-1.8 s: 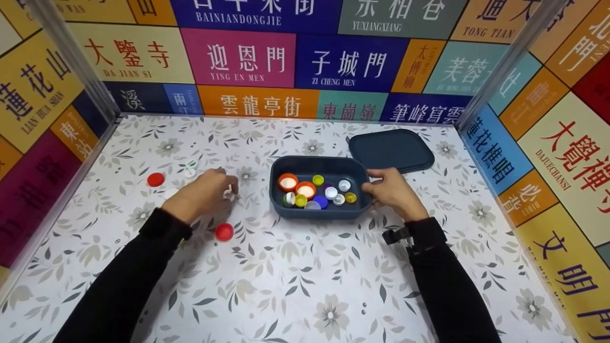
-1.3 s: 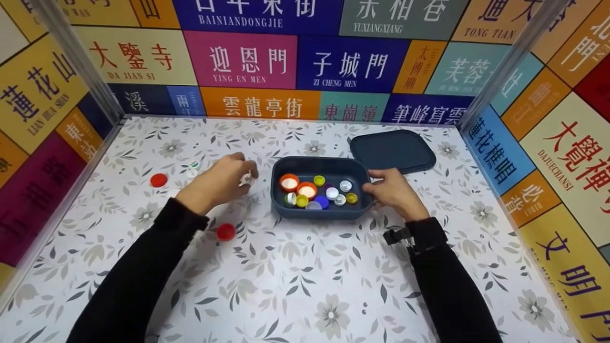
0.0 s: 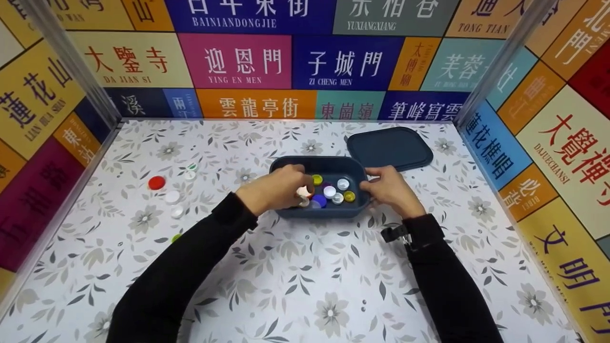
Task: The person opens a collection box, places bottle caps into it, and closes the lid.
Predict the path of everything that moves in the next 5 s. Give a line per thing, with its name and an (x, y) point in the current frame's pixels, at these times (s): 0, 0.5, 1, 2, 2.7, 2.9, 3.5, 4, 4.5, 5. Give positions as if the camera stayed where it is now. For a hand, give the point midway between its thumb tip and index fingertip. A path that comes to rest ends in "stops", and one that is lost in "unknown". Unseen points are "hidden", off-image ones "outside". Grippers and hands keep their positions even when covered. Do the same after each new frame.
red bottle cap: (156, 182) (156, 182) (156, 182) hidden hidden hidden (163, 178) (181, 170) (225, 167) (274, 180)
left hand: (314, 194) (311, 190) (298, 182) (219, 165) (175, 170) (174, 173) (172, 178) (193, 168) (238, 165) (287, 180)

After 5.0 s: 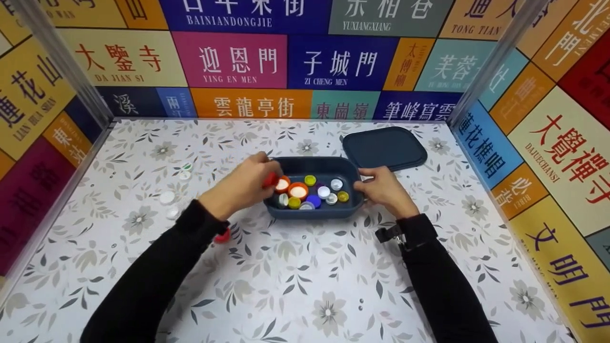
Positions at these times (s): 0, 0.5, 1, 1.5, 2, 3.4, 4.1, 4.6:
red bottle cap: (271, 180) (298, 193) stops
white bottle cap with green print: (186, 167) (186, 167) (186, 167) (186, 167) (186, 167) hidden (196, 169) (199, 165)
left hand: (283, 179) (310, 194) (312, 194) (310, 185) (291, 169) (213, 166) (206, 171) (211, 168)

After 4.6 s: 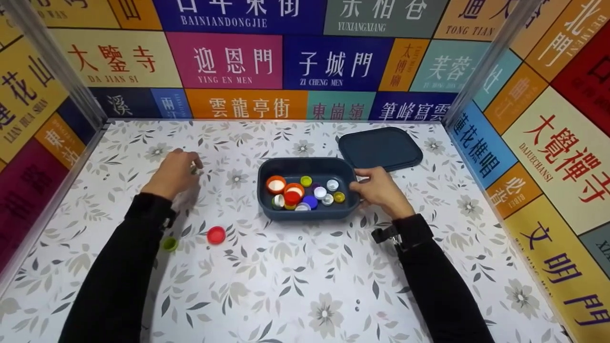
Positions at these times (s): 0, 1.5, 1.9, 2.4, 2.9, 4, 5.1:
white bottle cap with green print: (194, 167) (286, 193) (289, 194) (285, 196) hidden (279, 201) (279, 201)
left hand: (207, 169) (300, 193) (300, 196) (301, 193) (294, 185) (236, 166) (198, 180)

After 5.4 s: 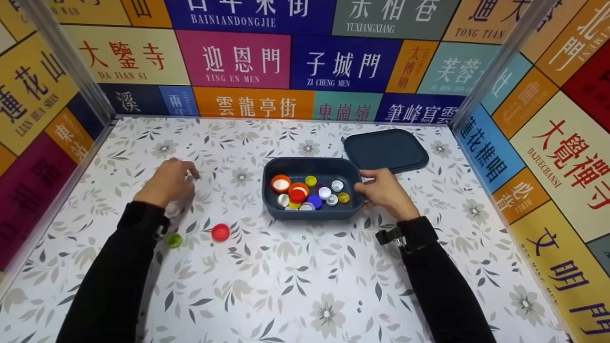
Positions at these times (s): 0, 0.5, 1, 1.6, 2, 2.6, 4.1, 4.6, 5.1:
small white bottle cap: (189, 177) (189, 178) (192, 178) (218, 177) (250, 176) (282, 184) (294, 199) stops
left hand: (200, 180) (201, 179) (204, 178) (231, 174) (261, 174) (295, 184) (308, 187) (298, 178) (266, 167)

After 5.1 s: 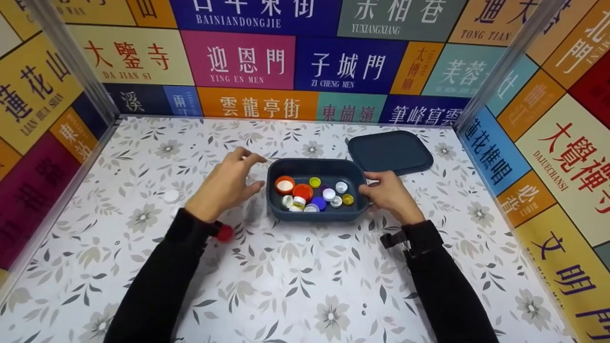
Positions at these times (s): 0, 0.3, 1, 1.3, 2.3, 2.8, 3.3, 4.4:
wide white bottle cap: (171, 195) (173, 194) (178, 191) (181, 189) (194, 180) (238, 175) (277, 186) (284, 194)
left hand: (270, 169) (237, 169) (194, 187) (189, 190) (206, 177) (247, 170) (290, 184) (299, 189)

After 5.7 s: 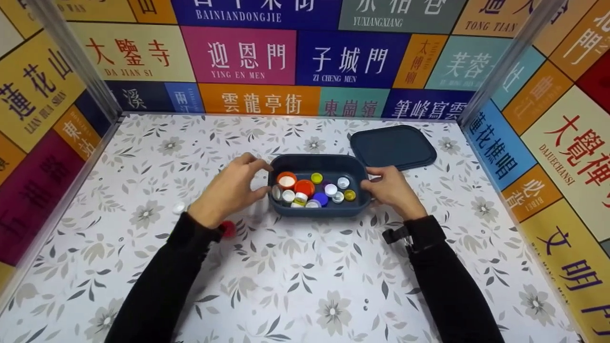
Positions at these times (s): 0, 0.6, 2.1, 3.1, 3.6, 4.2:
small white bottle cap: (179, 208) hidden (181, 202) (218, 183) (272, 181) (291, 189)
left hand: (276, 176) (222, 180) (193, 204) (230, 179) (283, 180) (302, 187)

